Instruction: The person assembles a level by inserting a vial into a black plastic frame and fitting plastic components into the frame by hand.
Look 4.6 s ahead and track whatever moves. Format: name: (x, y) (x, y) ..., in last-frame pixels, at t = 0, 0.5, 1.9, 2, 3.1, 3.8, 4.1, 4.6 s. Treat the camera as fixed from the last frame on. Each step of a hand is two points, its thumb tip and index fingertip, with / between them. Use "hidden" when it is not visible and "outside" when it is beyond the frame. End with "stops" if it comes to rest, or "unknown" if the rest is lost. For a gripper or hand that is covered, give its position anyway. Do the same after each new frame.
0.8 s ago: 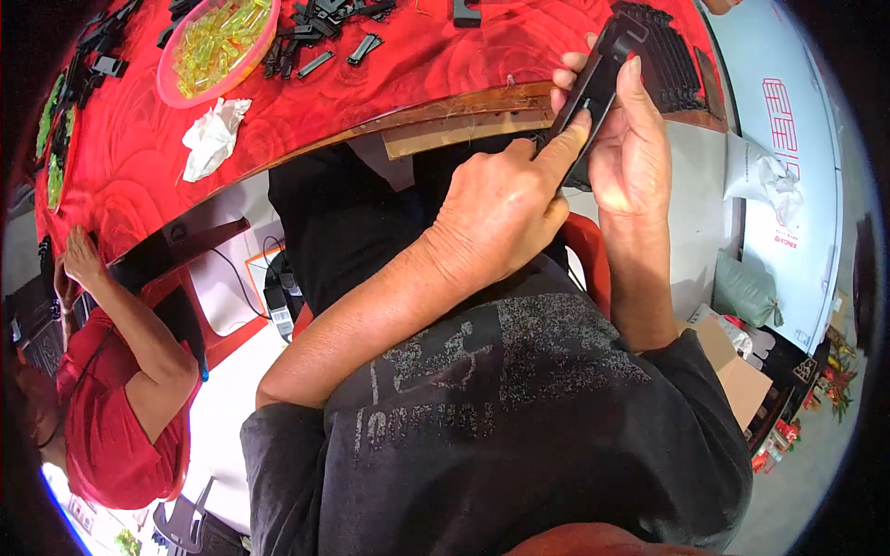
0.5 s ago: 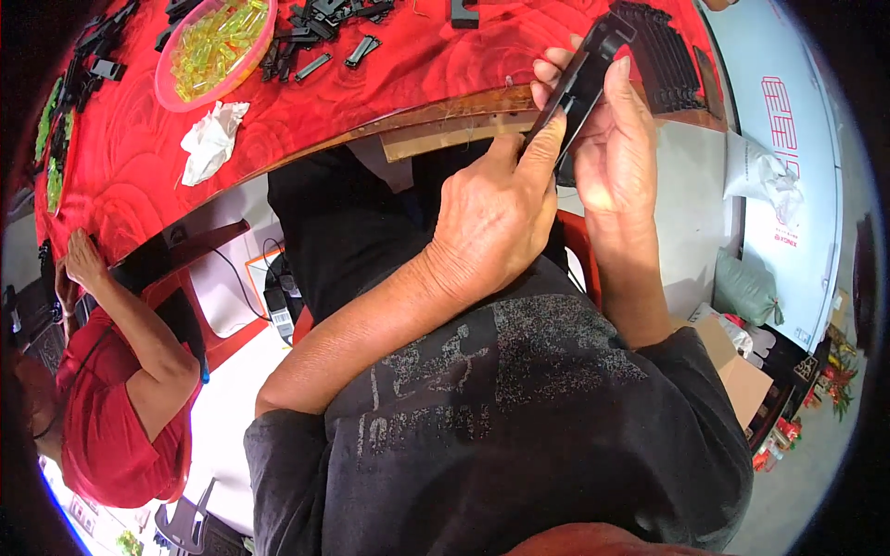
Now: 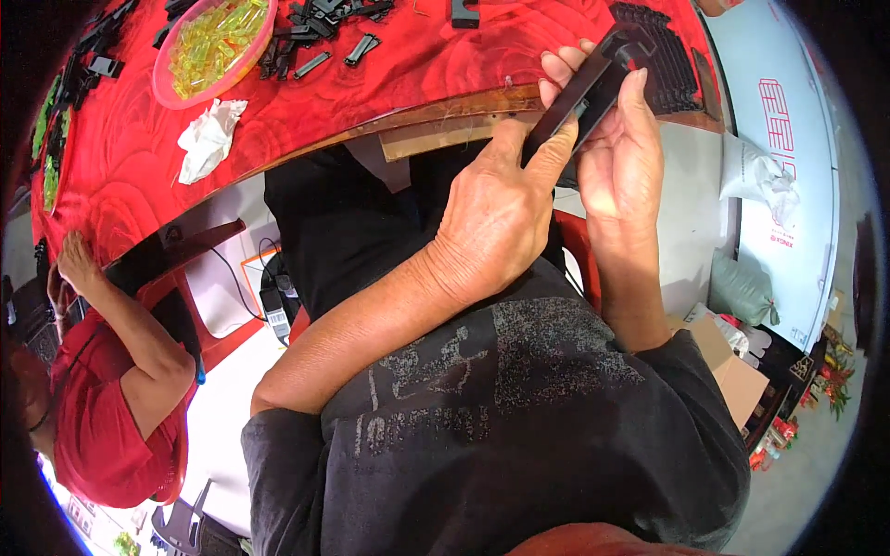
black plastic level frame: (577, 106) (564, 110) (553, 99) (550, 98) (539, 109) (538, 124) (535, 127) (546, 124)
left hand: (539, 180)/(569, 121) (543, 152)/(523, 80) (530, 131)/(514, 125) (530, 131)/(513, 127) (531, 128)/(513, 130) (520, 154)/(544, 118) (517, 156)/(536, 126) (525, 166)/(550, 125)
right hand: (649, 75)/(581, 45) (639, 72)/(579, 51) (621, 72)/(564, 49) (618, 72)/(562, 50) (586, 81)/(540, 69) (571, 72)/(536, 76) (561, 80)/(522, 82) (570, 74)/(537, 81)

